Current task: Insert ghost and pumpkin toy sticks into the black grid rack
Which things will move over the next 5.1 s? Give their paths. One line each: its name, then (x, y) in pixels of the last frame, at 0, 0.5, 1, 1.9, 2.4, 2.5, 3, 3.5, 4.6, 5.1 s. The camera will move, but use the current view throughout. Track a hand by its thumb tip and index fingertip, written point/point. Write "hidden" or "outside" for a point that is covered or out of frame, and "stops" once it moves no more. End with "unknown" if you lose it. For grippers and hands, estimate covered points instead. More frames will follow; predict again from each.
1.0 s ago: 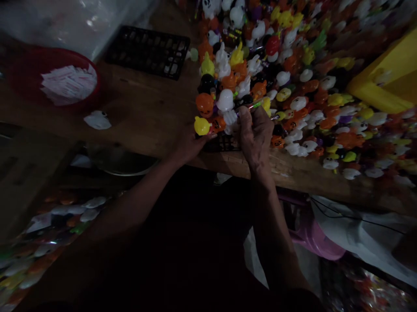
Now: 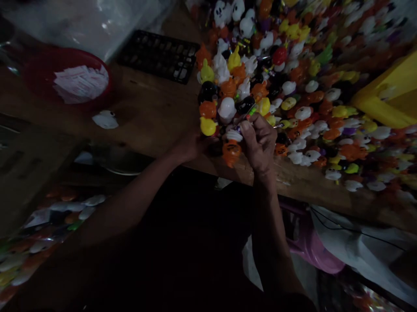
orange pumpkin stick with white collar: (232, 147) (263, 149) (259, 167) (284, 140) (281, 139) (283, 140) (273, 126) (260, 122) hidden (246, 127)
black grid rack with toy sticks: (218, 146) (232, 140) stops
left hand: (222, 136)/(217, 136) (206, 142)/(202, 135) (242, 127)/(241, 121) (242, 128)/(236, 121) unknown
right hand: (239, 120)/(234, 127) (267, 149)/(265, 154) (263, 158)/(256, 156) (249, 156)/(245, 153) (251, 155)/(243, 152) (251, 156)/(243, 154) (241, 136)/(236, 137) (237, 136)/(231, 138) (293, 129)/(285, 132) (305, 112)/(301, 115)

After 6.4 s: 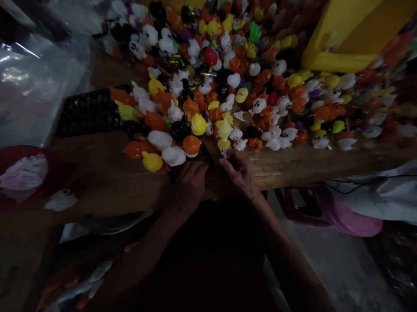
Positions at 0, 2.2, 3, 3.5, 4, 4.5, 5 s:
pale yellow toy stick: (224, 134) hidden (203, 139) (208, 139) stops
orange pumpkin toy stick: hidden hidden hidden hidden hidden (241, 142) (233, 152)
black grid rack with toy sticks: (192, 160) hidden (186, 169) (190, 167) stops
left hand: (203, 172)/(210, 165) (216, 139)/(222, 126) (169, 176)/(164, 174) (157, 178)/(138, 171) (171, 159)/(168, 145) (143, 185)/(129, 171) (169, 178)/(166, 172)

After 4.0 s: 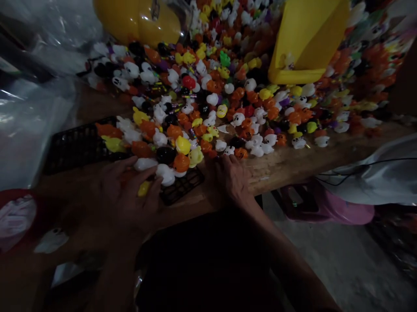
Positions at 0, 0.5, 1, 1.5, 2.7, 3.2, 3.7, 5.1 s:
orange pumpkin toy stick: hidden (226, 154) (217, 166) (192, 186) (173, 198) (162, 198) (189, 211) (187, 179)
black grid rack with toy sticks: (182, 185) (182, 185) (182, 185) (179, 184) (192, 177) (183, 183) (174, 190) hidden
left hand: (159, 182)/(155, 169) (133, 212)/(118, 200) (161, 199)/(157, 192) (165, 204)/(157, 190) (165, 200)/(162, 189) unknown
right hand: (218, 163)/(219, 159) (228, 164)/(223, 163) (218, 190)/(211, 194) (176, 200)/(179, 200) (165, 200)/(166, 204) (168, 204)/(167, 204) (190, 187)/(184, 190) (174, 194)/(180, 195)

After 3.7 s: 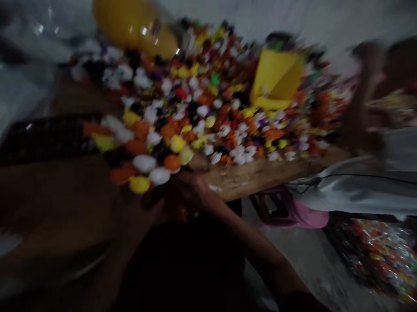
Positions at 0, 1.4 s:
orange pumpkin toy stick: (175, 211) (175, 180)
right hand: (177, 187)/(171, 190) (161, 194)/(166, 196)

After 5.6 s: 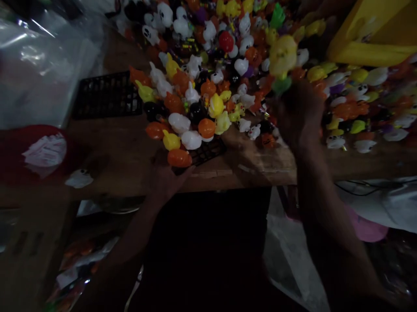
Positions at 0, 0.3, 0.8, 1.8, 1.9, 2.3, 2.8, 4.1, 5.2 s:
yellow toy stick with green collar: (282, 61) (224, 150) (211, 153) (204, 156) stops
white ghost toy stick: hidden hidden hidden hidden hidden hidden (290, 87) (239, 146) (218, 146)
left hand: (192, 166)/(180, 154) (192, 165)/(180, 156) (178, 172)/(170, 160) (209, 161)/(215, 148) (205, 158)/(210, 153) (208, 156)/(208, 151) (207, 154)/(209, 149) (207, 158)/(210, 129) (223, 166)/(238, 124)
right hand: (267, 101)/(267, 96) (210, 161)/(208, 164) (201, 160)/(203, 162) (268, 118)/(262, 120) (269, 113)/(264, 116) (267, 108)/(265, 111) (274, 117)/(266, 127) (224, 156)/(221, 155) (212, 156)/(211, 160)

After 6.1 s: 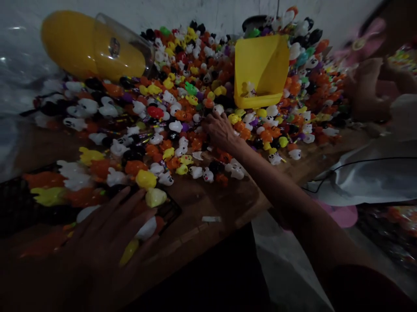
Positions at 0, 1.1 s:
right hand: (209, 130)/(204, 131) (208, 196)/(211, 191)

